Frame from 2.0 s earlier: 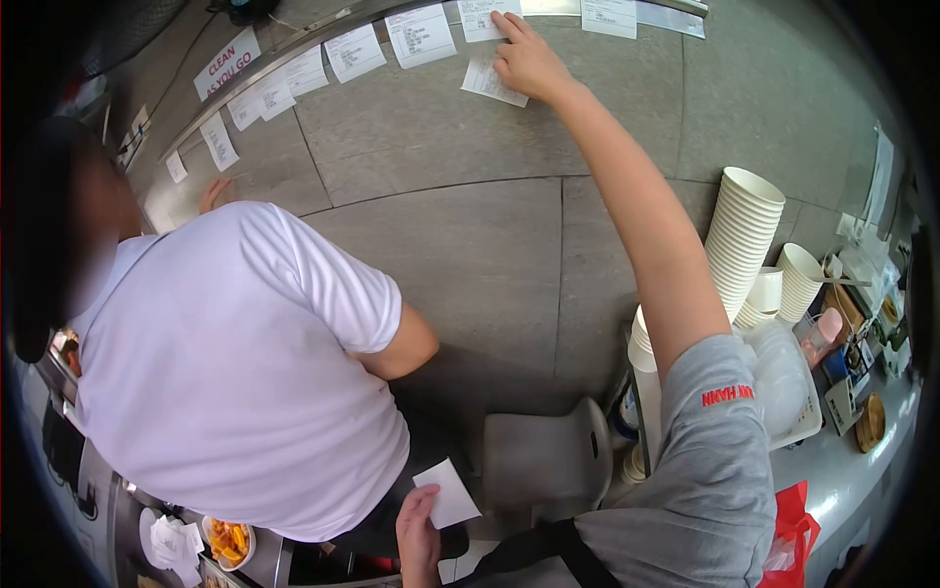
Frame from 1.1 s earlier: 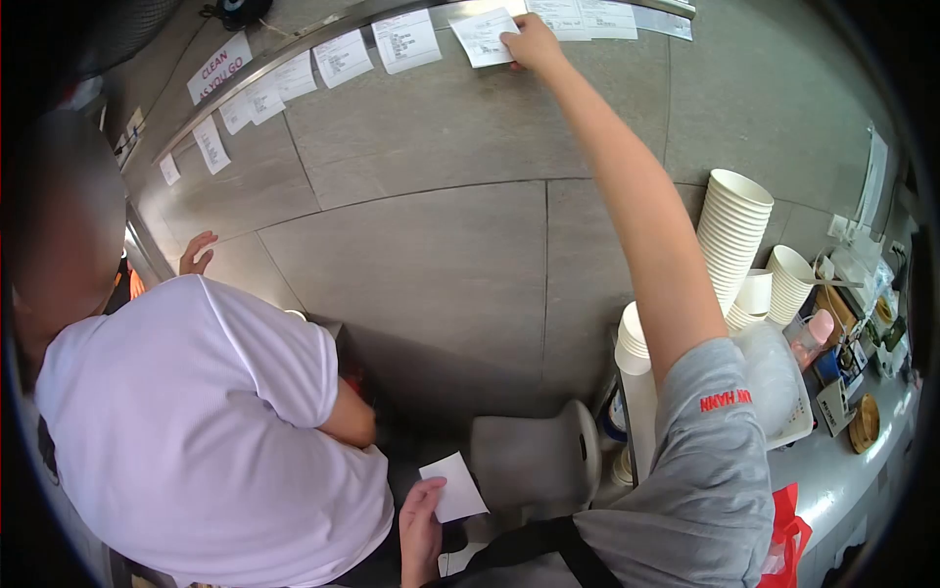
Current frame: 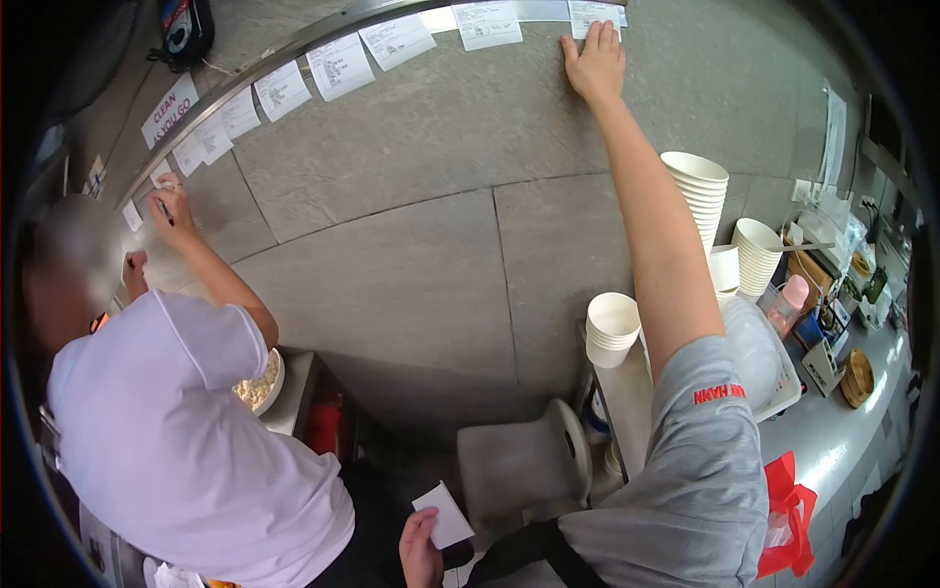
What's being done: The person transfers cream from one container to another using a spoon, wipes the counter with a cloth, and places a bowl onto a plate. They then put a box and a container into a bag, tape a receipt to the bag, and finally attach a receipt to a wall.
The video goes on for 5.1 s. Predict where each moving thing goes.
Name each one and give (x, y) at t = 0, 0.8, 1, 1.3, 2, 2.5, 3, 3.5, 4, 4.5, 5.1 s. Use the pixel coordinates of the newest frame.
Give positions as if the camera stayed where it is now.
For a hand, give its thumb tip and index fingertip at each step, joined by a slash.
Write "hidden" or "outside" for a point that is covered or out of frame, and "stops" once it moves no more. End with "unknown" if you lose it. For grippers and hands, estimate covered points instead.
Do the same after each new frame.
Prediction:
white paper receipt: (444, 516) (439, 523) (437, 505) (447, 539) outside hidden hidden hidden hidden hidden hidden
white order ticket: (488, 24) (539, 20) stops
left hand: (426, 520)/(434, 512) (417, 530)/(427, 520) (413, 508)/(424, 493) (418, 538)/(454, 527) outside unknown
right hand: (561, 34)/(598, 16) (521, 50)/(551, 18) (479, 151)/(491, 105) (466, 546)/(443, 516) outside unknown

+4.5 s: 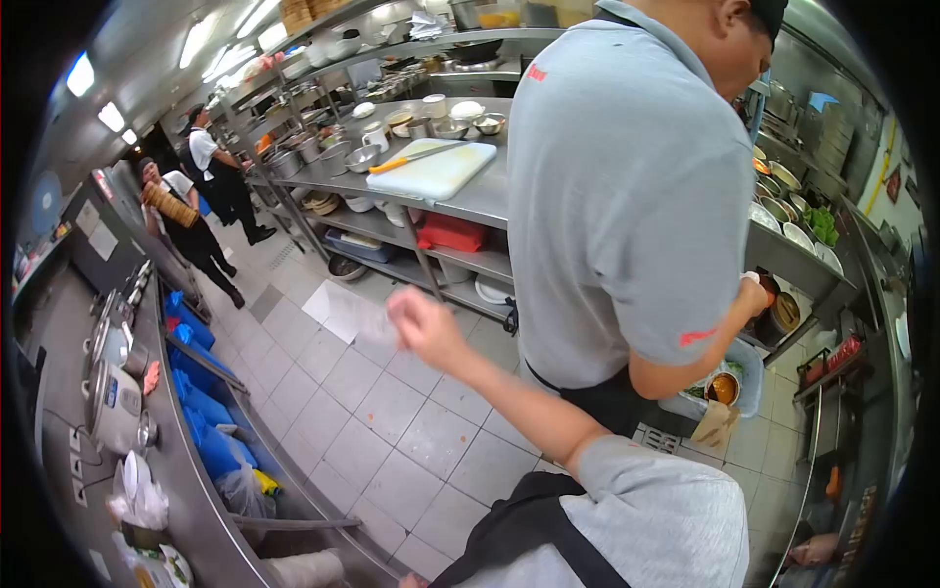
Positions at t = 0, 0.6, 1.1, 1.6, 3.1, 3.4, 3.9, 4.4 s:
white paper receipt: (357, 319) outside outside hidden hidden hidden hidden hidden
left hand: (411, 567)/(415, 570) (407, 440)/(405, 445) (395, 393)/(393, 401) unknown
right hand: (395, 308)/(395, 310) outside outside unknown

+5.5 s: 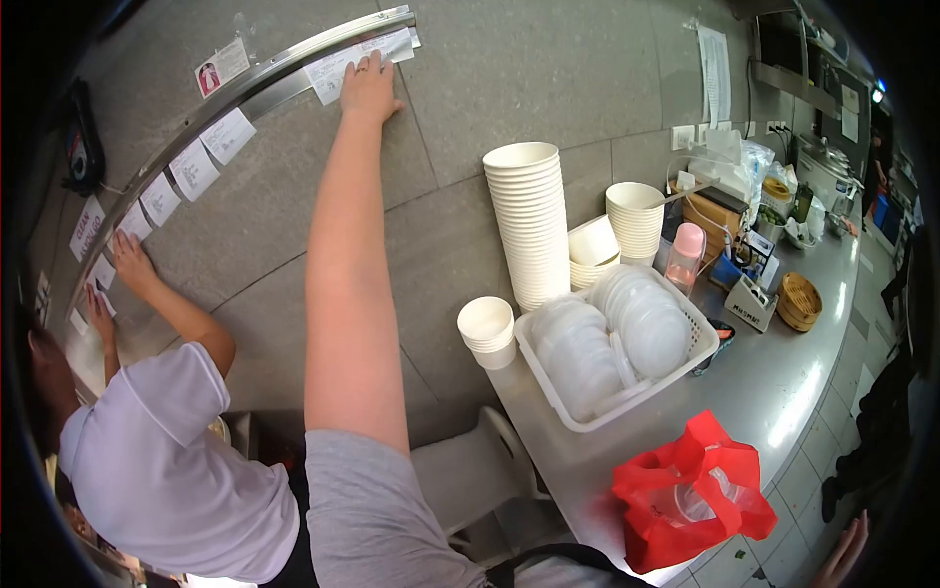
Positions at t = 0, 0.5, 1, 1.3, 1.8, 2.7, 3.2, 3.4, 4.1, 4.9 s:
white printed receipt: (385, 50) (591, 112) (734, 556) (777, 564) (850, 475) (811, 430) (824, 421) (824, 419) (813, 388) (818, 377)
left hand: (397, 98)/(387, 59) (565, 210)/(554, 138) outside/(693, 565) (750, 587)/(762, 558) (835, 476)/(833, 469) (795, 444)/(787, 442) (809, 435)/(800, 434) (809, 433)/(801, 433) (796, 393)/(787, 388) (799, 386)/(791, 368)

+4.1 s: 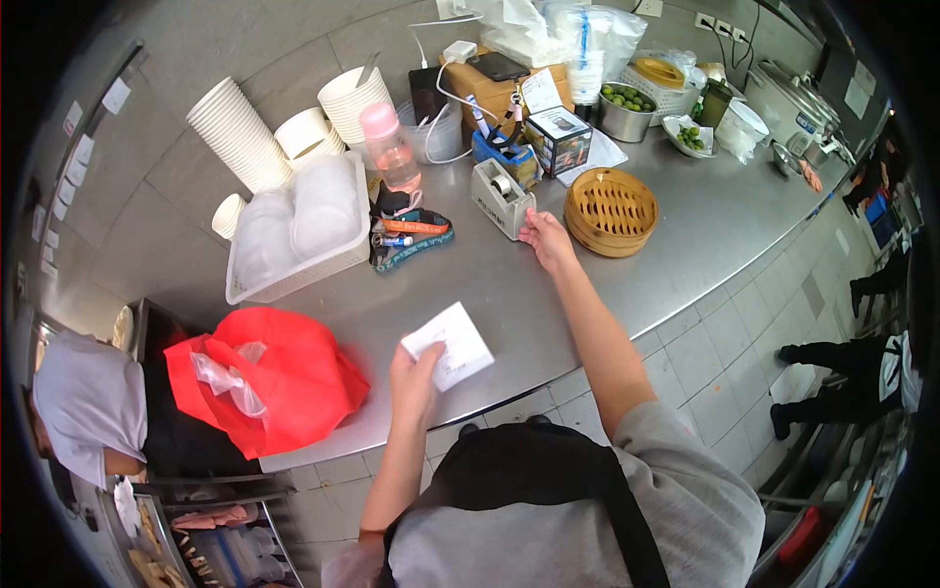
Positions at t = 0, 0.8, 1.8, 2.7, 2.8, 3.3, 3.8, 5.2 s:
white printed receipt: (451, 345) (469, 332) (475, 329) (228, 422) (224, 414) (252, 405) (259, 399) (219, 410)
red takeaway bag: (267, 381) (267, 381) (267, 381) (279, 390) (275, 385) (277, 385) (283, 380) (253, 400)
left hand: (434, 340)/(430, 326) (462, 332)/(465, 300) (468, 337)/(438, 295) (215, 391)/(192, 364) (221, 392)/(204, 366) (245, 378)/(233, 364) (250, 368)/(240, 359) (180, 393)/(153, 374)
right hand: (530, 204)/(533, 215) (473, 300)/(464, 295) (476, 300)/(484, 260) (227, 352)/(220, 324) (236, 324)/(220, 304) (263, 327)/(259, 296) (257, 325)/(250, 289) (223, 337)/(210, 314)

